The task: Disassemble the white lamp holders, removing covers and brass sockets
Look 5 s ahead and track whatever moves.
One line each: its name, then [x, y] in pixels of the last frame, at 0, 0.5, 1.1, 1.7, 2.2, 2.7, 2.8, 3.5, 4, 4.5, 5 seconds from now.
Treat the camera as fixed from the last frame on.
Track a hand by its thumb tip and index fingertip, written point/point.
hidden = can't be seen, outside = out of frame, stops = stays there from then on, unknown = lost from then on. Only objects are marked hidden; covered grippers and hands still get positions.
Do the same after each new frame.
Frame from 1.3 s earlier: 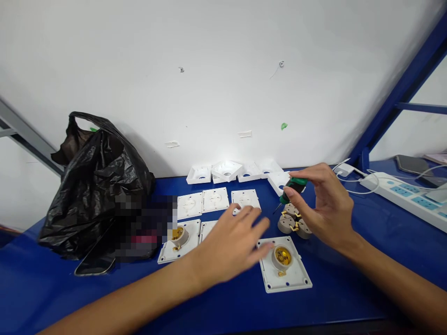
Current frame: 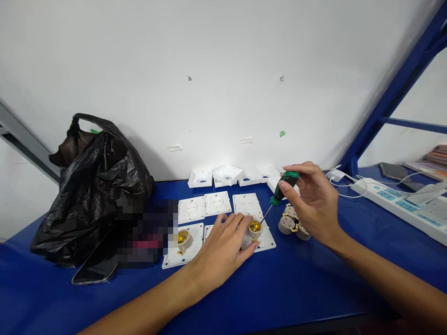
green and black screwdriver: [281, 190] [267, 204] [261, 205] [263, 203] [263, 206] [269, 213] [265, 214] [268, 216] [267, 217] [262, 218] [260, 220]
brass lamp socket: [254, 229] [254, 234] [255, 232] [255, 233] [255, 237] [259, 248] stops
white square base plate: [256, 235] [257, 238] [257, 236] [258, 238] [258, 242] [261, 253] stops
left hand: [257, 242]/[255, 221] [258, 241]/[255, 231] [259, 241]/[256, 232] [258, 242]/[256, 230] [260, 247]/[256, 235] [265, 262]/[260, 246] [265, 262]/[260, 248] [264, 262]/[261, 246] [263, 260]/[262, 244] [264, 261]/[261, 247] [264, 260]/[261, 249]
right hand: [281, 185]/[283, 171] [264, 206]/[260, 188] [265, 211]/[253, 190] [266, 201]/[256, 189] [270, 201]/[260, 193] [270, 218]/[267, 195] [271, 221]/[265, 196] [273, 225]/[271, 199] [273, 228]/[270, 202] [271, 230]/[260, 206] [269, 225]/[257, 216]

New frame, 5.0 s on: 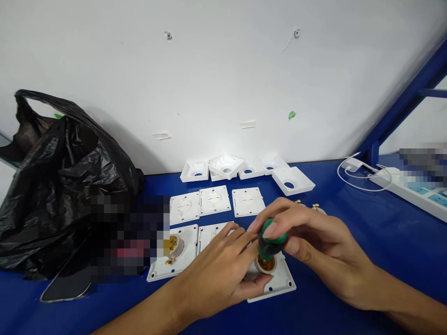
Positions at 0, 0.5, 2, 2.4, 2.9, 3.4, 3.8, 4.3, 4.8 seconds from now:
green and black screwdriver: [270, 241] [274, 240] [274, 235] [274, 235] [277, 234] [276, 227] [275, 237] [274, 237] [280, 220]
right hand: [283, 248]/[266, 238] [291, 253]/[275, 239] [283, 246]/[263, 218] [286, 244]/[263, 220] [284, 244]/[266, 218] [279, 234]/[265, 206] [284, 241]/[267, 217] [282, 249]/[265, 217] [279, 227]/[270, 191]

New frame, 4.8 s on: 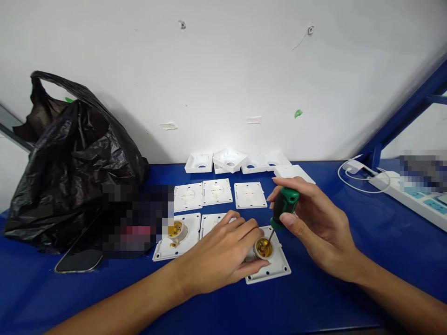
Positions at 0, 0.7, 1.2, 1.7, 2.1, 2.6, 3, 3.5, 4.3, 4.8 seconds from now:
green and black screwdriver: [281, 209] [280, 217] [279, 213] [283, 215] [280, 220] [290, 218] [296, 227] [299, 217] [297, 224] [289, 216]
white square base plate: [267, 256] [265, 254] [265, 258] [265, 260] [267, 263] stops
left hand: [268, 264]/[260, 246] [269, 264]/[263, 243] [271, 264]/[263, 244] [273, 267]/[263, 242] [272, 266]/[262, 245] [275, 267]/[265, 242] [275, 266]/[265, 242] [274, 264]/[265, 244] [277, 266]/[267, 242] [272, 261]/[266, 246]
right hand: [280, 216]/[274, 182] [274, 228]/[267, 190] [279, 218]/[272, 191] [280, 223]/[281, 196] [277, 228]/[276, 194] [279, 223]/[293, 194] [286, 234]/[305, 206] [296, 223]/[313, 195] [290, 228]/[308, 202] [287, 225]/[291, 192]

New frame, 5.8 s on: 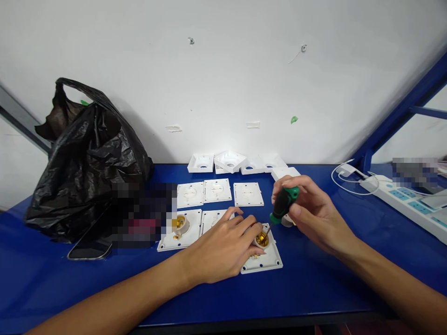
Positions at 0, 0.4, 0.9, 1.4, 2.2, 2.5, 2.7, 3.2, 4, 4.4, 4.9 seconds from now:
green and black screwdriver: [281, 206] [281, 202] [288, 194] [299, 172] [309, 166] [311, 165] [311, 165] [310, 165] [309, 177] [283, 206] [271, 192]
brass lamp socket: [261, 240] [261, 238] [260, 233] [262, 224] [307, 240] [304, 236] [304, 234] [304, 234] [304, 234] hidden hidden
white square base plate: [261, 249] [261, 250] [261, 250] [274, 243] [274, 243] [274, 243] [274, 243] [274, 243] [278, 249] [259, 245] [261, 251]
left hand: [266, 249]/[261, 239] [266, 248]/[261, 239] [264, 243]/[264, 229] [265, 236]/[269, 220] [308, 251]/[316, 233] [307, 246]/[305, 237] [310, 242]/[307, 237] [313, 243]/[303, 244] [275, 265]/[265, 238] [259, 275]/[257, 236] [267, 272]/[262, 227]
right hand: [289, 204]/[281, 186] [292, 200]/[281, 184] [302, 182]/[292, 166] [313, 159]/[312, 149] [323, 152]/[319, 142] [323, 153]/[321, 142] [321, 154]/[320, 142] [321, 153]/[320, 142] [320, 159]/[320, 147] [276, 206]/[279, 189] [263, 194]/[265, 169]

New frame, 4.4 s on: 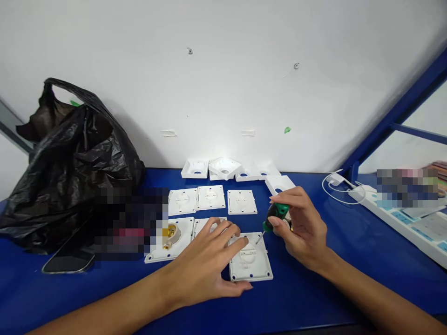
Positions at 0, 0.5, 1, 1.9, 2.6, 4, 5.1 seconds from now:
green and black screwdriver: [275, 217] [263, 202] [266, 209] [263, 211] [264, 207] [264, 211] [266, 209]
left hand: [250, 287]/[249, 246] [258, 284]/[255, 236] [253, 286]/[250, 238] stops
right hand: [269, 217]/[271, 201] [256, 204]/[258, 180] [259, 211]/[262, 188] [258, 211]/[259, 189] [262, 207]/[262, 190] stops

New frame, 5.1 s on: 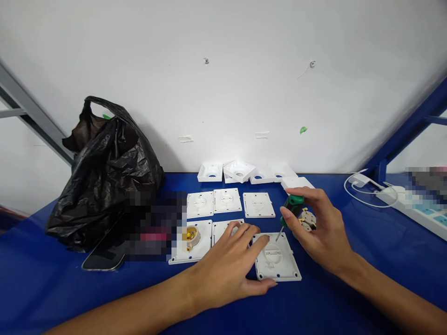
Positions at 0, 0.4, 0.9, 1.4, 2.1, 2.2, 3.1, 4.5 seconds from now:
green and black screwdriver: [290, 210] [291, 211] [290, 212] [285, 210] [277, 213] [273, 215] [309, 202] [298, 213]
white square base plate: [276, 257] [273, 252] [268, 239] [270, 240] [264, 246] [255, 247] [227, 233] [227, 233]
brass lamp socket: [192, 234] [192, 234] [192, 234] hidden hidden hidden [268, 240] [272, 240]
white square base plate: [191, 241] [191, 241] [191, 241] [207, 254] [201, 239] [221, 244] [272, 249] [272, 246]
white square base plate: [222, 233] [222, 233] [222, 233] [222, 233] [224, 244] [221, 264] [196, 238] [196, 238]
left hand: [278, 287]/[272, 242] [272, 277]/[268, 238] [264, 256]/[262, 232] [218, 226]/[218, 219] [198, 230]/[197, 227] [219, 237]/[216, 233] [268, 256]/[269, 231] [276, 266]/[275, 234]
right hand: [283, 209]/[285, 193] [286, 208]/[287, 192] [285, 210]/[289, 193] [280, 210]/[282, 191] [275, 212]/[275, 192] [271, 217]/[273, 196] [306, 192]/[311, 179] [276, 207]/[296, 205]

